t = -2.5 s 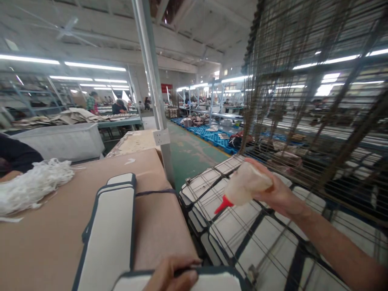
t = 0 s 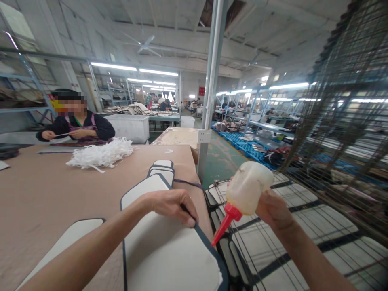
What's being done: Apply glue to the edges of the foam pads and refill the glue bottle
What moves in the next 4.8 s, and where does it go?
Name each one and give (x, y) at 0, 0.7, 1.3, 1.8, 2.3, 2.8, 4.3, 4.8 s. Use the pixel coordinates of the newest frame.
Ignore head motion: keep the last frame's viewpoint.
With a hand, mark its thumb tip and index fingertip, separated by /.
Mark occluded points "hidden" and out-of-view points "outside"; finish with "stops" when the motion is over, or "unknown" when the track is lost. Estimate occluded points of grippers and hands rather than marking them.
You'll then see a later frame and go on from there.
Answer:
glue bottle with red nozzle: (247, 190) (242, 192) (246, 195) (252, 193) (255, 193) (256, 196) hidden hidden
white foam pad with dark border: (167, 247) (162, 247) (159, 242) (149, 235) (139, 229) (132, 236) (133, 232) (132, 231)
left hand: (200, 228)/(197, 233) (194, 228)/(193, 233) (193, 224)/(191, 229) (182, 213)/(179, 219) (172, 199)/(162, 207) (167, 196)/(154, 204) (165, 188)/(158, 200) (162, 186)/(154, 197)
right hand: (259, 191)/(245, 174) (252, 195)/(238, 177) (257, 195)/(243, 180) (258, 196)/(251, 179) (261, 199)/(252, 175) (261, 204)/(255, 178) unknown

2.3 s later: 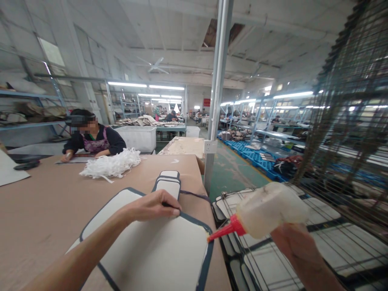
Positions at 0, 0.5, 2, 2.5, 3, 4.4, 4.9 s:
glue bottle with red nozzle: (269, 210) (270, 214) hidden hidden (272, 219) (250, 206) (243, 210)
white foam pad with dark border: (149, 245) (141, 252) (142, 248) (142, 247) (147, 240) (162, 234) (161, 236)
left hand: (181, 214)/(171, 222) (176, 210)/(163, 218) (174, 201)/(167, 214) (171, 199)/(163, 211) (166, 196)/(164, 204) (164, 201)/(161, 209) (163, 197)/(161, 205)

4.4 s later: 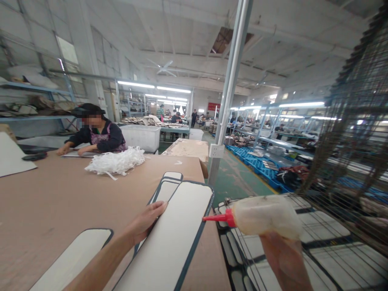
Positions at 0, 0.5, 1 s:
glue bottle with red nozzle: (264, 217) (257, 220) (256, 224)
left hand: (173, 204)/(168, 212) (172, 200)/(168, 207) (175, 195)/(169, 202)
right hand: (267, 225)/(267, 207) (261, 227)/(258, 207) (259, 233)/(257, 211)

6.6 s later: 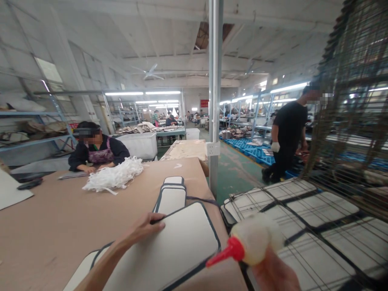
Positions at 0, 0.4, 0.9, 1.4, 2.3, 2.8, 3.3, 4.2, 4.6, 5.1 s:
glue bottle with red nozzle: (255, 239) (267, 207) (274, 213) (278, 224) (281, 223) (281, 223) (283, 229) (270, 233) (264, 234) (263, 239)
white foam pad with dark border: (158, 253) (158, 272) (154, 278) (143, 282) (141, 274) (143, 266) (153, 256) (164, 251) (165, 251) (168, 252)
left hand: (166, 225)/(169, 226) (165, 238)/(175, 236) (162, 239)/(174, 234) (156, 239)/(168, 234) (153, 231)/(166, 230) (149, 229)/(164, 221) (154, 227)/(165, 222) (160, 229)/(166, 229) (162, 224)/(169, 227) (166, 219)/(170, 225)
right hand: (270, 234)/(258, 222) (273, 212)/(267, 191) (282, 222)/(269, 197) (287, 227)/(270, 199) (283, 232)/(269, 199) (283, 230)/(271, 199) (282, 242)/(283, 209) (270, 242)/(275, 209) (265, 247)/(269, 211) (262, 250)/(265, 218)

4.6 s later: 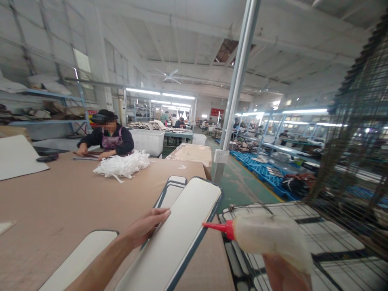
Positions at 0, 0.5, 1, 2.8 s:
glue bottle with red nozzle: (269, 235) (266, 241) (269, 246) (258, 223)
white foam pad with dark border: (173, 238) (175, 238) (179, 237) (176, 228)
left hand: (173, 213)/(177, 217) (178, 208)/(178, 215) (183, 205)/(182, 210) (180, 193)/(177, 199)
right hand: (269, 244)/(274, 218) (265, 249)/(269, 224) (265, 259)/(269, 233) (255, 236)/(260, 215)

